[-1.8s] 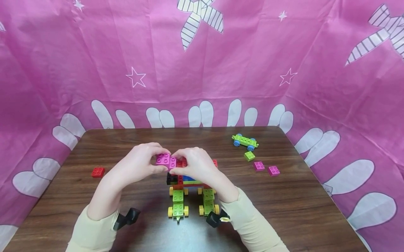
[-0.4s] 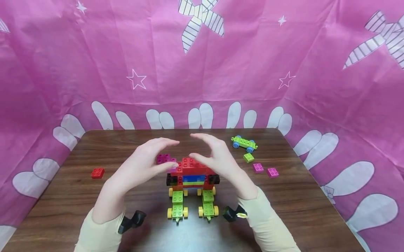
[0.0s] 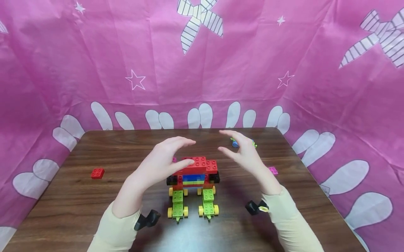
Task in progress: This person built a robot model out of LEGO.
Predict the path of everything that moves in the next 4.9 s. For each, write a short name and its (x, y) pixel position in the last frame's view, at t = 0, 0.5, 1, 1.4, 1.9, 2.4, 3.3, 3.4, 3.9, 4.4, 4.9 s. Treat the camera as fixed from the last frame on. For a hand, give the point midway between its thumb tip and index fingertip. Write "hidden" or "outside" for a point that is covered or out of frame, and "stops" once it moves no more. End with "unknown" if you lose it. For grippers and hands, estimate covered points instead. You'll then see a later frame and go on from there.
pink 2x2 LEGO brick: (273, 171) (273, 171) (273, 171) (273, 171) (272, 170) (270, 165) (240, 154) (236, 153) (226, 155) (222, 159) (221, 161)
left hand: (198, 155) (210, 159) (211, 165) (211, 165) (211, 165) (211, 165) (213, 168) stops
right hand: (224, 141) (257, 150) (272, 162) (275, 170) (276, 172) (274, 167) (241, 157) (237, 157) (225, 159) (222, 164) (221, 164)

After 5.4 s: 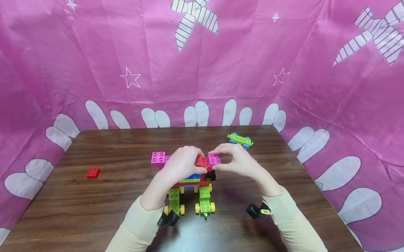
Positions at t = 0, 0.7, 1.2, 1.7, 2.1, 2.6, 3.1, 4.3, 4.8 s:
left hand: (209, 168) (209, 167) (209, 167) (209, 167) (210, 167) (210, 166) (213, 166) (219, 162) (219, 163)
right hand: (215, 163) (214, 163) (214, 163) (214, 163) (214, 163) (216, 162) (219, 162) (256, 156) (259, 162)

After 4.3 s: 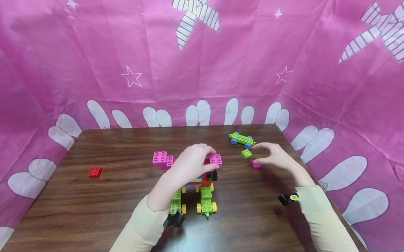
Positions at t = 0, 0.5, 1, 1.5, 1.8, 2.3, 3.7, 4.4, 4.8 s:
pink 2x2 LEGO brick: (256, 165) (256, 165) (256, 165) (256, 163) (256, 163) (254, 158) (227, 150) (224, 153) (222, 155)
right hand: (258, 156) (261, 162) (262, 165) (260, 166) (259, 165) (258, 160) (230, 152) (226, 156) (225, 157)

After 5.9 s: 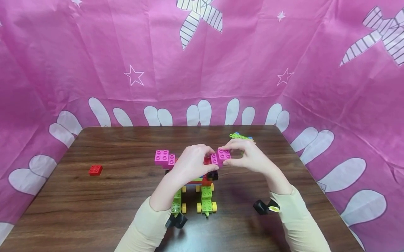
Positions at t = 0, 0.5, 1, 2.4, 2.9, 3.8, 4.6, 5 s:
left hand: (221, 163) (220, 163) (221, 163) (210, 155) (169, 143) (102, 148) (98, 169) (99, 172)

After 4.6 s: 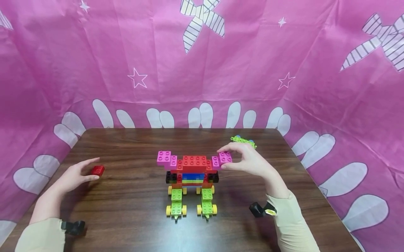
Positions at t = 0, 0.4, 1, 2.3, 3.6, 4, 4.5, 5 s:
red 2x2 LEGO brick: (98, 170) (98, 171) (97, 171) (108, 149) (173, 136) (187, 142) (197, 149) (198, 153)
left hand: (100, 169) (101, 173) (100, 173) (112, 151) (177, 136) (190, 142) (200, 150) (199, 153)
right hand: (224, 162) (224, 162) (224, 162) (224, 162) (216, 154) (209, 150) (204, 150) (203, 153)

